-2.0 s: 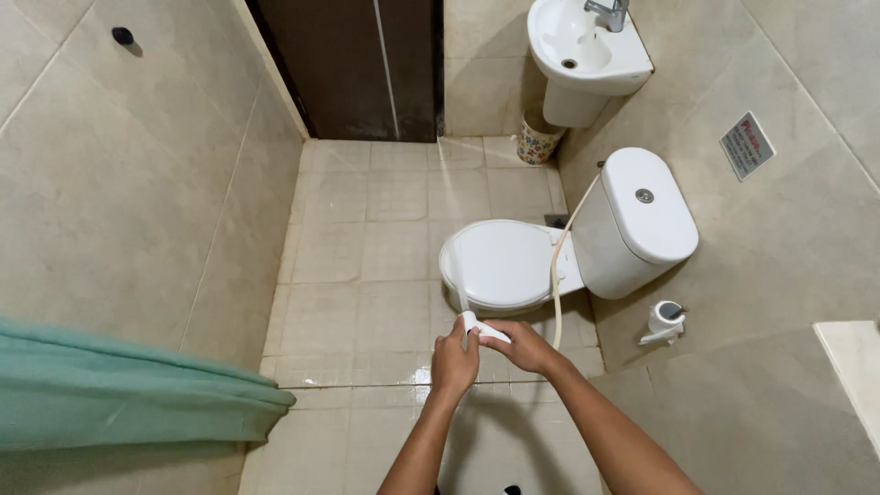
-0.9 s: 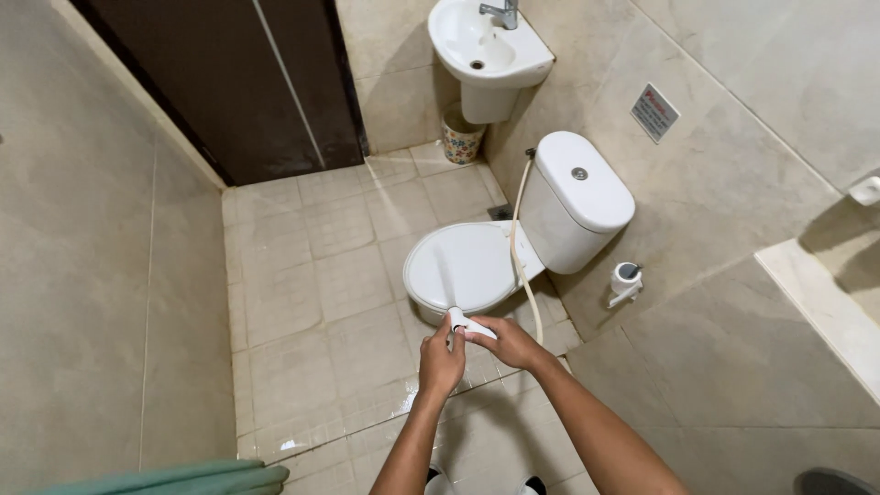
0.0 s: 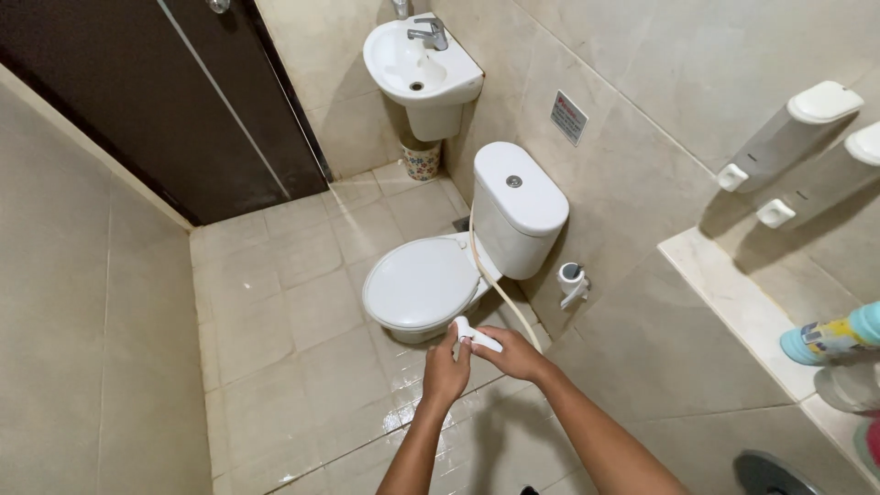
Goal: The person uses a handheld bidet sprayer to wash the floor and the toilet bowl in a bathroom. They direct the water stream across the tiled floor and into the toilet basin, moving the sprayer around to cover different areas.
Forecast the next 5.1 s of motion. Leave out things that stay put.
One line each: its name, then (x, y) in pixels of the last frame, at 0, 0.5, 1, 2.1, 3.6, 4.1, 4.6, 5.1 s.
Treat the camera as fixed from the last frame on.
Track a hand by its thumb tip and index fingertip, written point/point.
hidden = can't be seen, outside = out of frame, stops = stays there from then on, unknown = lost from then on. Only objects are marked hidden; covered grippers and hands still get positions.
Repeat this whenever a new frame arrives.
white handheld bidet sprayer with hose: (473, 334) (508, 339) (525, 345) (526, 347) (453, 366) (439, 369) stops
left hand: (467, 339)/(454, 324) (504, 344)/(487, 328) (524, 350)/(507, 331) (527, 355)/(506, 336) (453, 375)/(429, 362) (438, 379)/(416, 368) stops
right hand: (471, 347)/(469, 333) (508, 354)/(504, 343) (527, 358)/(520, 347) (529, 361)/(523, 353) (457, 379)/(447, 368) (445, 384)/(439, 376) stops

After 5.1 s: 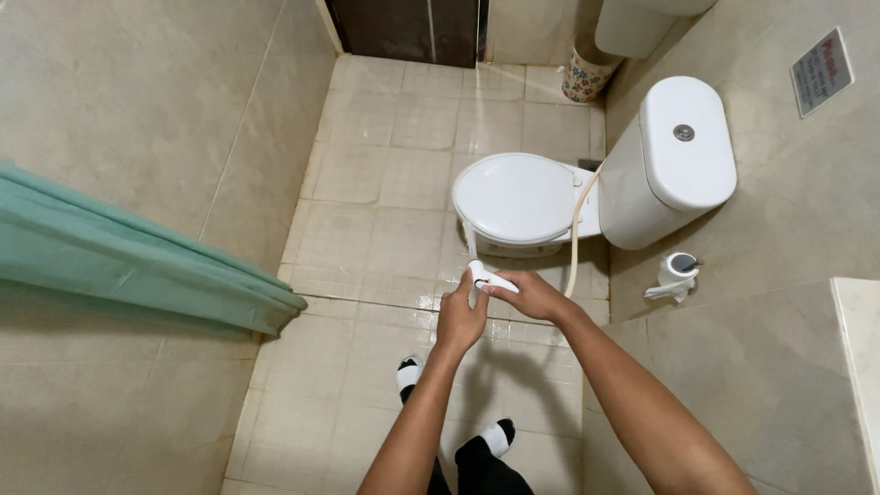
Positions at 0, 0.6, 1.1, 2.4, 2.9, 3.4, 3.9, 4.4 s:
white handheld bidet sprayer with hose: (487, 276) (503, 266) (533, 267) (574, 293) (591, 305) (580, 308) (553, 302) (544, 300)
left hand: (486, 287)/(469, 267) (500, 279)/(486, 255) (526, 279)/(516, 253) (564, 305)/(560, 275) (588, 317)/(578, 287) (579, 322)/(560, 292) (554, 319)/(535, 291) (541, 311)/(528, 287)
right hand: (486, 291)/(483, 281) (503, 279)/(499, 273) (529, 279)/(527, 274) (567, 306)/(568, 297) (587, 318)/(584, 310) (580, 320)/(575, 314) (553, 316)/(548, 309) (543, 313)/(539, 306)

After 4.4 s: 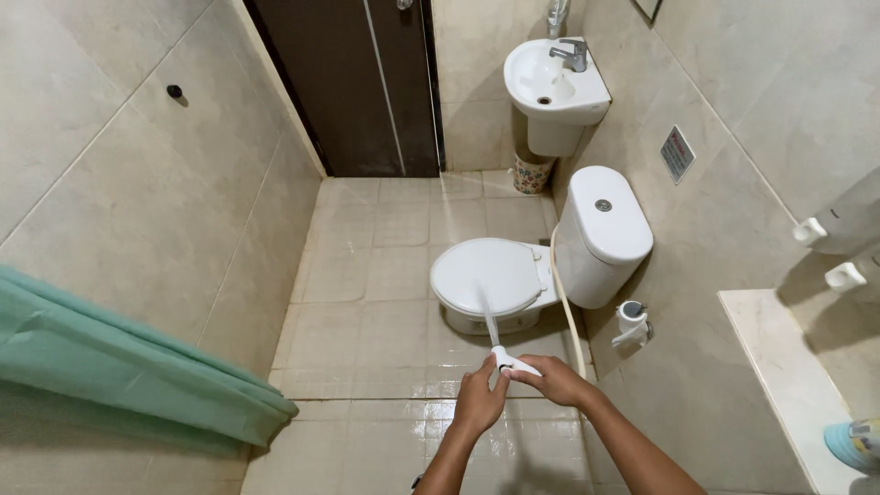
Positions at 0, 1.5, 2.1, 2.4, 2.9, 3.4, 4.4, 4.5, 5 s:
white handheld bidet sprayer with hose: (510, 362) (500, 353) (530, 361) (511, 360) (467, 358) (446, 357) (465, 361) (474, 362) (519, 370)
left hand: (507, 371)/(495, 352) (499, 363)/(484, 347) (529, 371)/(520, 353) (509, 370)/(498, 351) (464, 371)/(452, 352) (445, 365)/(432, 352) (463, 371)/(451, 353) (474, 373)/(460, 354) (519, 382)/(505, 360)
right hand: (511, 375)/(509, 370) (500, 365)/(510, 367) (528, 372)/(531, 361) (509, 372)/(512, 364) (464, 369)/(468, 361) (444, 366)/(446, 360) (463, 371)/(464, 360) (471, 373)/(472, 363) (517, 380)/(517, 368)

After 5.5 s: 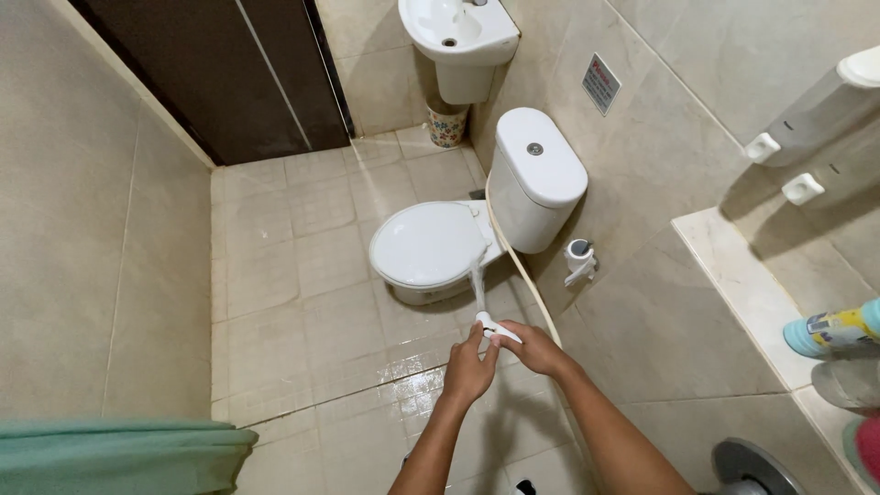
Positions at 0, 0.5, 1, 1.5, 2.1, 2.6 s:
white handheld bidet sprayer with hose: (494, 327) (442, 333) (438, 320) (473, 303) (474, 261) (501, 223)
left hand: (498, 340)/(477, 321) (444, 347)/(425, 329) (437, 334)/(423, 316) (468, 313)/(460, 290) (473, 263)/(458, 244) (506, 228)/(494, 207)
right hand: (494, 339)/(492, 326) (445, 342)/(440, 330) (436, 332)/(440, 319) (471, 316)/(473, 308) (473, 278)/(473, 268) (495, 244)/(500, 229)

